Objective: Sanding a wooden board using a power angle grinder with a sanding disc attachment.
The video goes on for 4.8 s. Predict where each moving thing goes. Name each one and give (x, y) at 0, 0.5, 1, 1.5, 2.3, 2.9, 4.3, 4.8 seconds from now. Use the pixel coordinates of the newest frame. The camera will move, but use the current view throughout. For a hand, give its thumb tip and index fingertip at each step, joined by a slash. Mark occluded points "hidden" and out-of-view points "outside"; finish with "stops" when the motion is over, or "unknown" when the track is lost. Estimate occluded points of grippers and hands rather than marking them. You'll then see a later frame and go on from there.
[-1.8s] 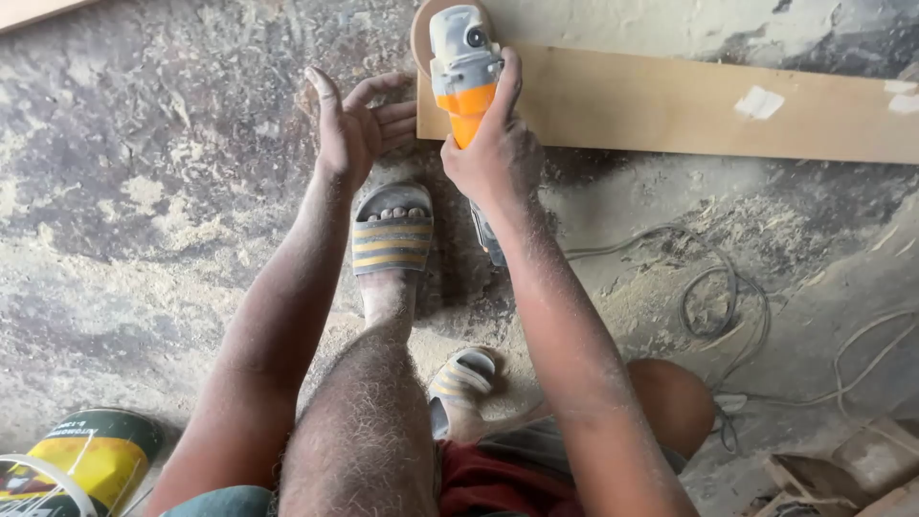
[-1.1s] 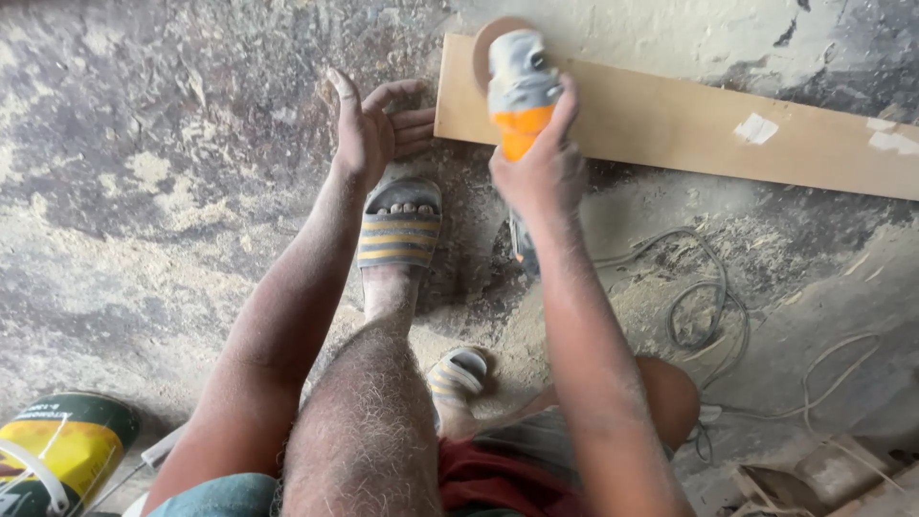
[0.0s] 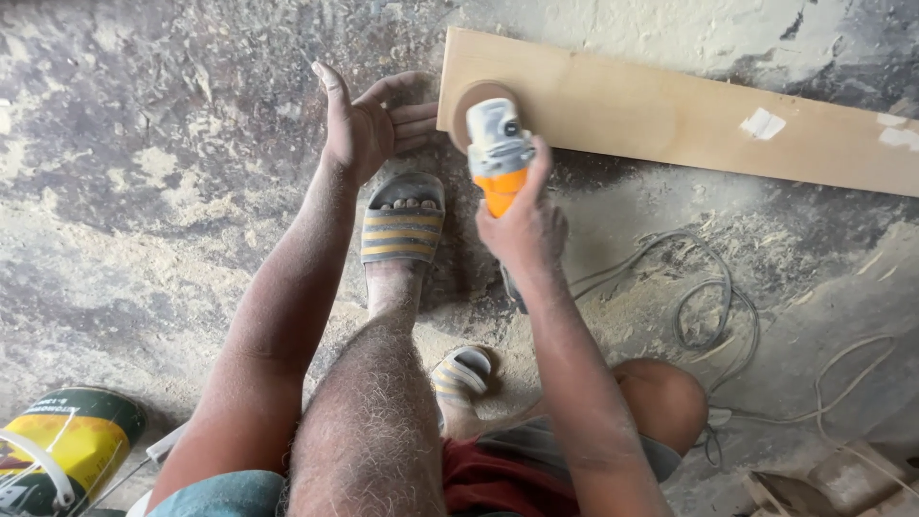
orange and grey angle grinder: (501, 181) (484, 150) (509, 85) (486, 162) (590, 180) (562, 154) (656, 144) (682, 148)
long narrow wooden board: (685, 119) (680, 115) (674, 115) (694, 123) (705, 124) (703, 125) (728, 140) (647, 128)
left hand: (315, 76)/(419, 76) (312, 71)/(418, 73) (310, 74)/(415, 75) (319, 74)/(424, 77) (330, 74)/(425, 81) (333, 74)/(425, 83) (345, 72)/(430, 83) (354, 75)/(433, 85)
right hand: (491, 203)/(539, 139) (481, 177)/(525, 109) (505, 121)/(553, 41) (487, 183)/(529, 119) (571, 203)/(639, 154) (549, 181)/(610, 118) (632, 174)/(710, 120) (660, 180)/(742, 123)

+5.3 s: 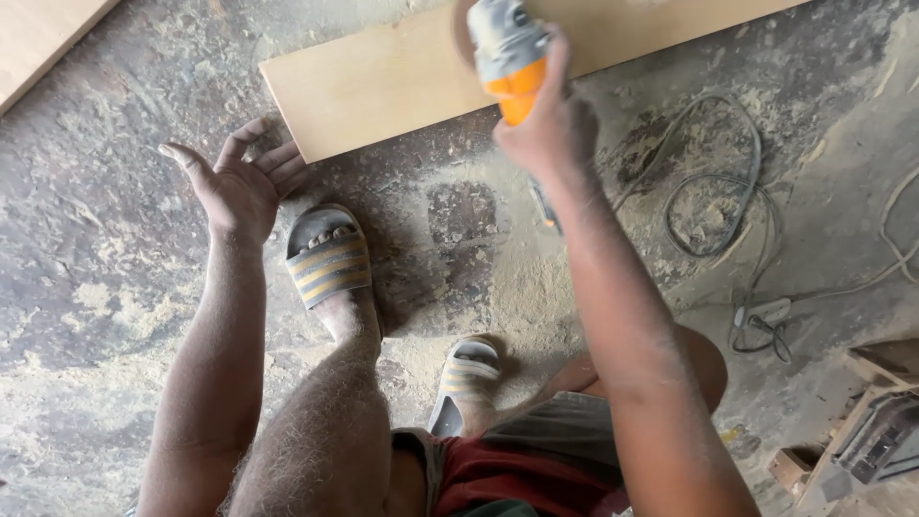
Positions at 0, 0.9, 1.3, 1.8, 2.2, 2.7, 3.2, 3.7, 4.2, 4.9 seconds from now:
orange and grey angle grinder: (517, 83) (589, 122) (461, 147) (538, 151) (634, 142) (402, 210) (460, 201) (505, 174) (413, 187) (528, 132)
long narrow wooden board: (467, 62) (487, 62) (482, 57) (481, 67) (500, 58) (450, 84) (467, 83) (453, 87) (464, 81) (457, 92)
left hand: (163, 160)/(267, 123) (168, 159)/(270, 124) (175, 152)/(263, 125) (305, 140)/(275, 125) (209, 182)/(176, 173) (154, 164)/(109, 152) (196, 145)/(143, 110) (196, 149)/(148, 117) stops
right hand: (519, 116)/(549, 26) (581, 155)/(630, 73) (470, 172)/(488, 93) (531, 181)/(567, 98) (596, 193)/(663, 118) (399, 229)/(427, 174) (456, 219)/(493, 162) (488, 196)/(551, 142) (420, 212)/(440, 147) (517, 165)/(574, 99)

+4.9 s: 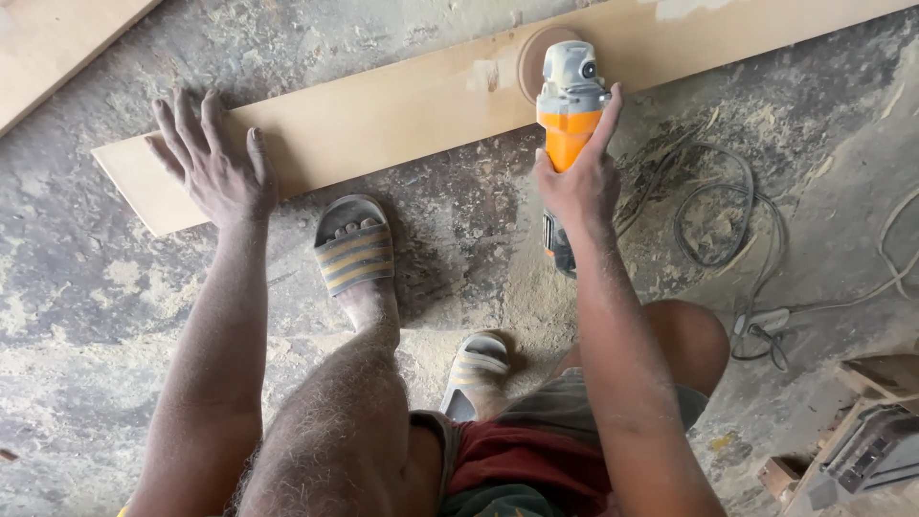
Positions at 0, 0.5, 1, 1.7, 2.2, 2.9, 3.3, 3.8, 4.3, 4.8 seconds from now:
orange and grey angle grinder: (570, 122) (429, 132) (561, 92) (393, 130) (586, 76) (467, 146) (567, 112) (441, 172) (613, 156) (592, 176)
long narrow wooden board: (503, 82) (501, 77) (491, 83) (500, 74) (481, 81) (478, 74) (462, 81) (474, 83) (467, 89) (438, 97)
left hand: (255, 125)/(212, 92) (251, 126)/(210, 91) (256, 121)/(220, 90) (252, 125)/(207, 88) (251, 121)/(210, 87) (250, 120)/(211, 89) (250, 122)/(213, 87) (255, 123)/(216, 91) (303, 150)/(233, 82) (234, 225)/(167, 145)
right hand: (556, 154)/(619, 91) (441, 161)/(456, 84) (550, 125)/(611, 48) (420, 156)/(411, 80) (578, 117)/(643, 33) (478, 177)/(496, 101) (559, 149)/(616, 72) (458, 195)/(472, 126) (605, 184)/(662, 122) (567, 207)/(629, 141)

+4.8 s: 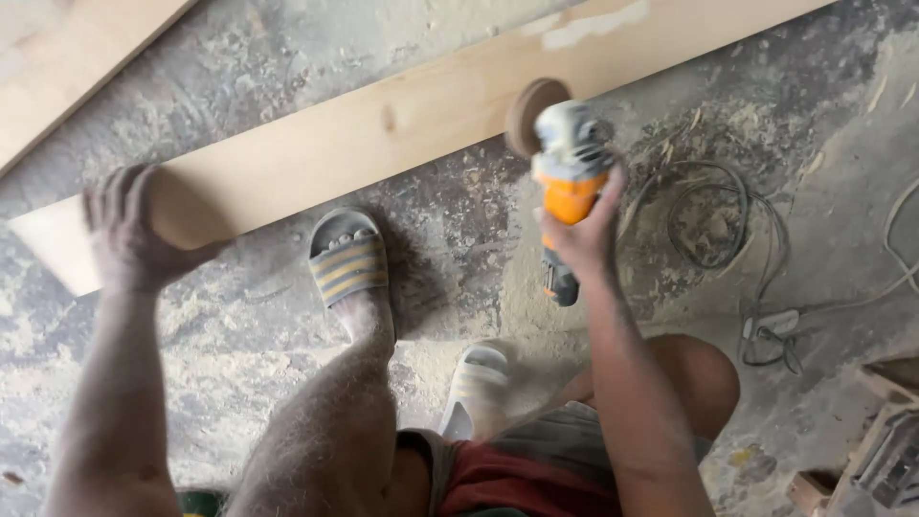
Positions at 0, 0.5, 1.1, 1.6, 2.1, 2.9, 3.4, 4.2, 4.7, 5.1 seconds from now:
orange and grey angle grinder: (572, 184) (367, 211) (540, 149) (403, 193) (435, 178) (342, 188) (426, 137) (367, 164) (377, 139) (472, 97)
long narrow wooden board: (424, 112) (347, 126) (347, 135) (340, 136) (346, 133) (359, 126) (352, 133) stops
left hand: (226, 240)/(160, 164) (211, 190)/(147, 155) stops
right hand: (549, 215)/(605, 149) (383, 227)/(376, 167) (540, 178)/(579, 105) (418, 221)/(415, 143) (448, 199)/(456, 127) (371, 208)/(348, 136) (437, 164)/(444, 84) (385, 189)/(386, 108) (402, 163)/(392, 84) (481, 135)/(500, 42)

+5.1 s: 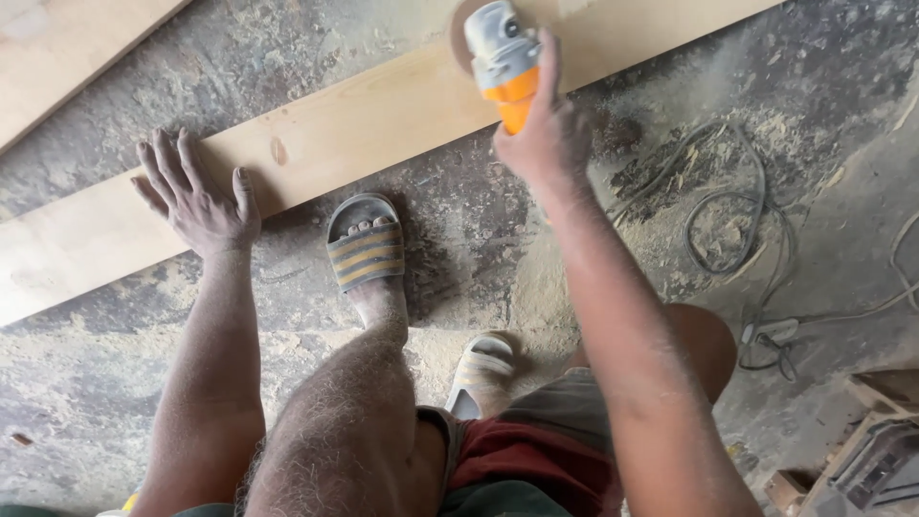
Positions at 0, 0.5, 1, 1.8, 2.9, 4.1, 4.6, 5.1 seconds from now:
orange and grey angle grinder: (511, 86) (531, 94) (467, 96) (334, 162) (492, 126) (615, 153) (403, 193) (552, 150)
long narrow wooden board: (381, 115) (382, 117) (378, 120) (382, 112) (384, 117) (399, 117) (295, 142) (307, 145)
left hand: (240, 164)/(183, 131) (243, 165)/(185, 130) (240, 164)/(187, 132) (246, 169)/(176, 133) (249, 167)/(185, 131) (390, 170)/(329, 89) (247, 143)/(195, 108) (280, 140)/(225, 102)
right hand: (515, 126)/(548, 31) (530, 132)/(571, 43) (481, 132)/(494, 36) (366, 175)/(345, 103) (501, 151)/(525, 72) (593, 177)/(666, 115) (412, 209)/(411, 145) (546, 175)/(589, 102)

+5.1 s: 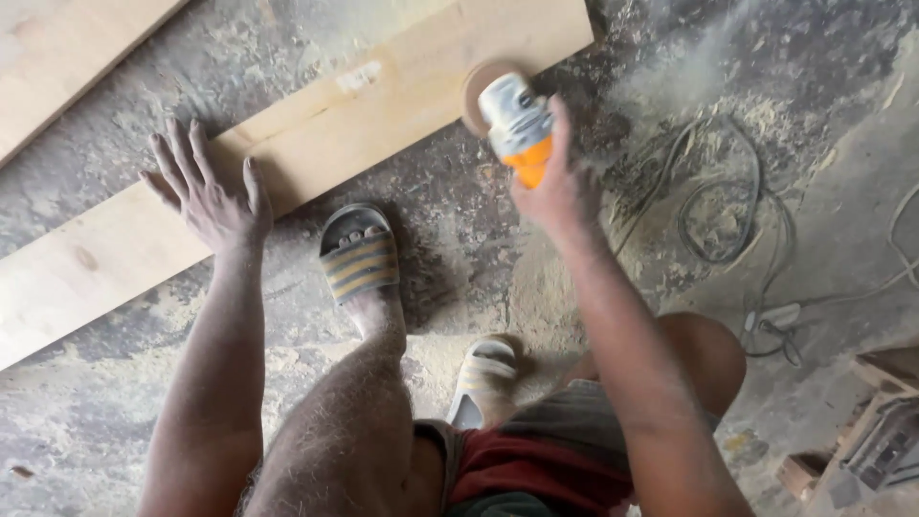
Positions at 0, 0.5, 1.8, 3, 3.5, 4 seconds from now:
orange and grey angle grinder: (527, 149) (613, 99) (537, 112) (600, 93) (494, 89) (323, 131)
left hand: (251, 158)/(193, 123) (250, 157)/(191, 123) (246, 159)/(190, 126) (239, 161)/(186, 125) (239, 160)/(184, 126) (223, 161)/(173, 127)
right hand: (523, 174)/(559, 99) (606, 131)/(663, 48) (535, 148)/(573, 59) (589, 131)/(643, 41) (496, 119)/(516, 28) (352, 156)/(330, 72)

